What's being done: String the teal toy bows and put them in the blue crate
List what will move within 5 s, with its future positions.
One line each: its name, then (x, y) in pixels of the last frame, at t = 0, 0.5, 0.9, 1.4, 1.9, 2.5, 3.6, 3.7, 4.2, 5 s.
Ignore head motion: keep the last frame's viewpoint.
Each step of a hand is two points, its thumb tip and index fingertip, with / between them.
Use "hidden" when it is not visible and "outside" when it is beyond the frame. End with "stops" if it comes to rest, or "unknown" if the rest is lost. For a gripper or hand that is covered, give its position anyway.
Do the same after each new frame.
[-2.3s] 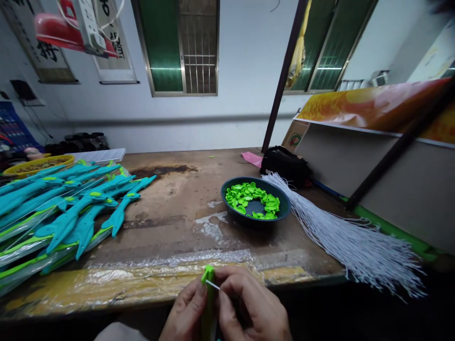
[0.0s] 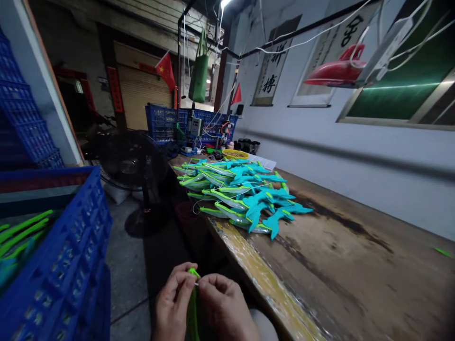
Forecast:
teal and green toy bow: (193, 317) (191, 320) (190, 321) (190, 324) (188, 321) (183, 304) (163, 337) (165, 335) (166, 330) (176, 332)
white string: (197, 282) (199, 273) (197, 273) (194, 279) (188, 279) (235, 322) (188, 325) (189, 328) (190, 315) (191, 309)
left hand: (192, 276)/(193, 281) (188, 268)/(189, 269) (187, 266)/(189, 268) (186, 269)/(189, 269) (185, 271)/(185, 271) (185, 270)/(185, 277) (178, 281)/(180, 288) (179, 281)/(179, 296) (181, 280)/(180, 292) (190, 286)/(189, 288)
right hand: (197, 277)/(202, 290) (204, 265)/(205, 277) (198, 268)/(201, 279) (193, 273)/(197, 282) (192, 272)/(193, 282) (191, 282)/(185, 292) (190, 280)/(191, 295) (188, 287)/(191, 301) (199, 272)/(197, 279) (194, 281)/(194, 295)

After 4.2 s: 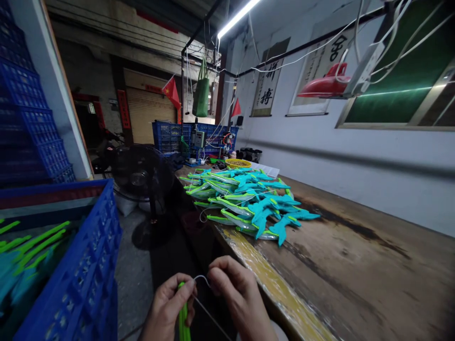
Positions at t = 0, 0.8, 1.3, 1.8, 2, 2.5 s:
teal and green toy bow: (183, 324) (192, 327) (191, 327) (189, 334) (190, 335) (186, 339)
white string: (205, 309) (204, 305) (204, 303) (205, 315) (206, 314) (201, 324)
left hand: (195, 278)/(194, 291) (203, 284)/(201, 288) (199, 283)/(199, 290) (197, 290)/(196, 295) (200, 290)/(198, 300) (200, 291)/(196, 303)
right hand: (211, 268)/(209, 276) (206, 279)/(207, 292) (201, 282)/(202, 288) (202, 287)/(202, 303) (203, 287)/(207, 289) (207, 288)/(204, 302)

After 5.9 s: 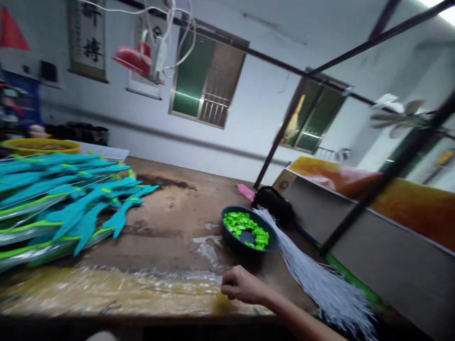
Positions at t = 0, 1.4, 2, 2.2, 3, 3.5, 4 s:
teal and green toy bow: hidden (77, 285) (64, 316) (49, 330) outside outside outside
small green plastic cap: hidden hidden (52, 326) (50, 337) (66, 329) hidden hidden
right hand: (221, 291)/(231, 296) (228, 219)/(226, 219) (41, 310)/(38, 339) (33, 322)/outside (81, 317)/(27, 312) outside outside

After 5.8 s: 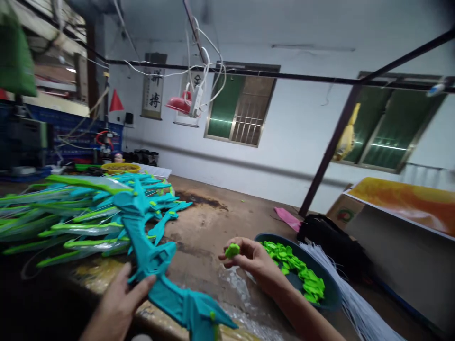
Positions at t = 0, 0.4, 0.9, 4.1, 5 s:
teal and green toy bow: hidden (148, 295) (142, 294) outside outside
white string: hidden hidden hidden (294, 321) outside
small green plastic cap: (232, 250) (168, 284) (155, 295) hidden hidden
right hand: (229, 256)/(230, 254) (171, 293)/(170, 298) (161, 285)/(150, 300) outside (260, 326)/(254, 323)

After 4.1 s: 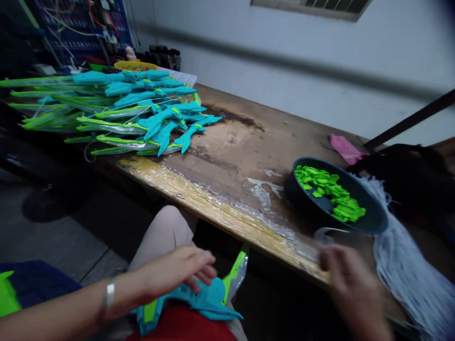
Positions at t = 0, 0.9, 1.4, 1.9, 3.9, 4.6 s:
teal and green toy bow: (186, 296) (208, 285) (215, 281) (250, 272) (40, 293) (5, 284)
white string: (327, 232) (278, 282) (242, 241) (278, 251) (68, 252) outside
right hand: (311, 249)/(299, 256) (286, 227)/(277, 222) (244, 240)/(240, 244) (287, 262)/(278, 264) unknown

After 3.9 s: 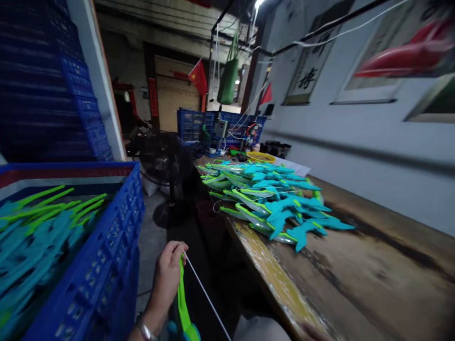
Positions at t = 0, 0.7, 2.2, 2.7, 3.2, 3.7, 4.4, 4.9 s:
teal and green toy bow: (183, 317) (184, 291) (176, 295) (179, 297) (177, 294) (176, 294) (175, 300) (176, 310)
white string: (208, 296) (193, 251) (178, 256) (181, 257) (185, 259) (190, 276) (184, 279) (192, 292)
left hand: (184, 245)/(185, 252) (185, 244)/(187, 245) (176, 248)/(177, 247) (181, 251)/(182, 252) (183, 253)/(186, 259) (185, 253)/(187, 263) (184, 257)/(185, 268) (186, 262)/(186, 272)

